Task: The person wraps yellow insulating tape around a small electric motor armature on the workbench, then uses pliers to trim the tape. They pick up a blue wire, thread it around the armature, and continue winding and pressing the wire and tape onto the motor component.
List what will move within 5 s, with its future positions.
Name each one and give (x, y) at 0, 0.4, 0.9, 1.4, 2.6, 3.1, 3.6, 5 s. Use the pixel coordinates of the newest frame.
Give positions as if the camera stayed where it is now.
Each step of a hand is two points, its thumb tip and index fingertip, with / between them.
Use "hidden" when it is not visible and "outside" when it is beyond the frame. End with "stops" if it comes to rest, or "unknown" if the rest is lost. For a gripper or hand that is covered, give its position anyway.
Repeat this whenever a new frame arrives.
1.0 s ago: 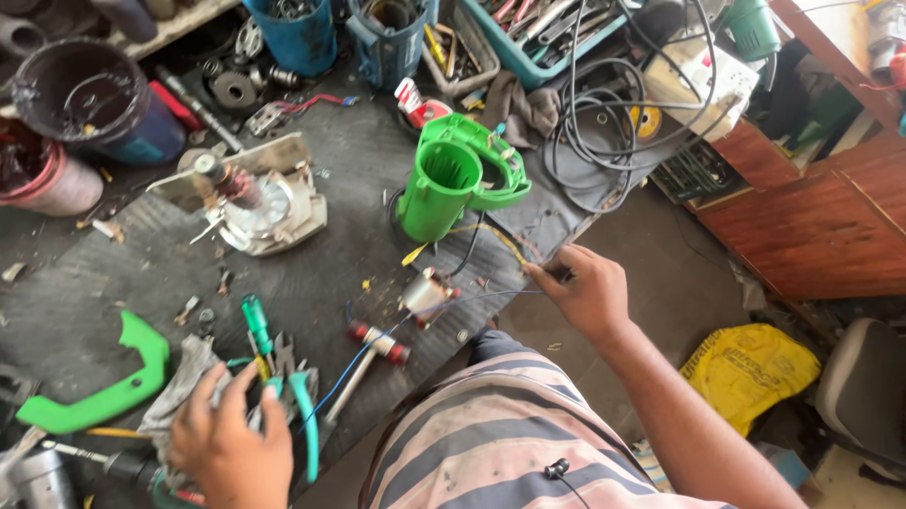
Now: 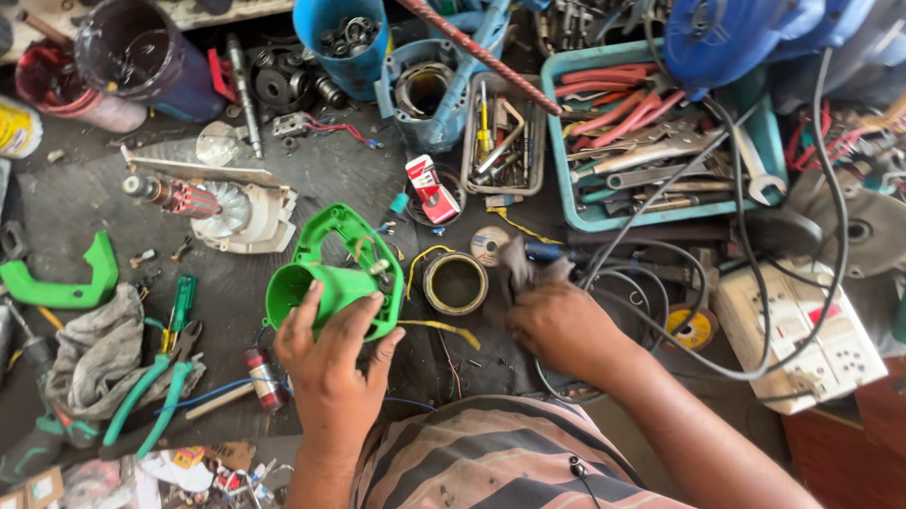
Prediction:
green plastic motor housing: (334, 281) (365, 261) (366, 263) (352, 239) (398, 254) stops
small brown-grey rag: (529, 271) (515, 309) stops
left hand: (402, 330)/(378, 295) (442, 315)/(427, 276) (447, 298)/(430, 264) (417, 279)/(408, 231) (480, 365)/(499, 341) (434, 404)/(448, 386) (436, 422)/(428, 385) outside
right hand: (516, 340)/(518, 325) (496, 234)/(503, 188) (523, 236)/(516, 188) (520, 342)/(507, 307) (526, 399)/(513, 361) (493, 375)/(510, 363) (463, 399)/(427, 393) (247, 425)/(233, 412)

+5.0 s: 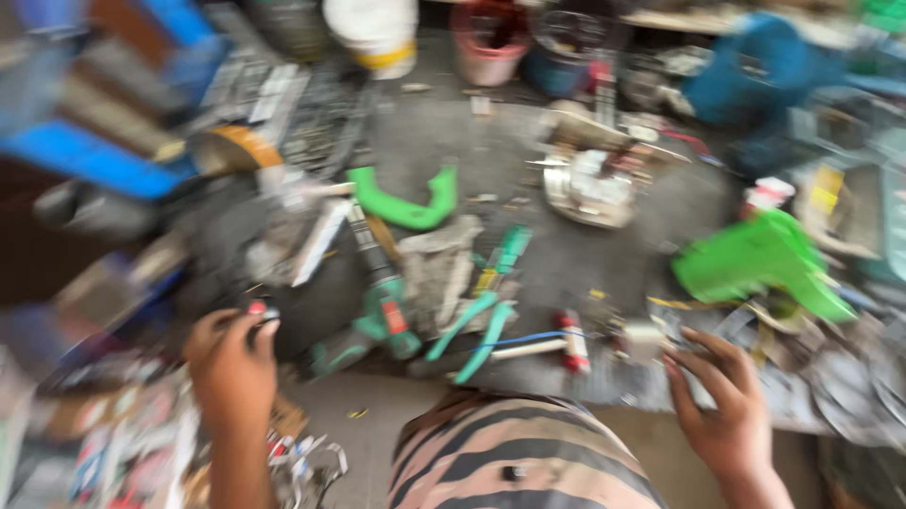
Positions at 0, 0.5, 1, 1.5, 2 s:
metal motor stator with copper windings and wires: (646, 339) (628, 340) (640, 354) (640, 368) hidden
small black tape roll with red core: (259, 312) (617, 369) (660, 359) (692, 371) (654, 373)
left hand: (274, 323)/(256, 317) (590, 388)/(591, 374) (634, 388)/(622, 376) (640, 392)/(634, 379) (618, 395)/(613, 384)
right hand: (673, 370)/(674, 355) (646, 331)/(647, 313) (673, 356)/(666, 330) (682, 386)/(667, 355) (648, 371)/(641, 361)

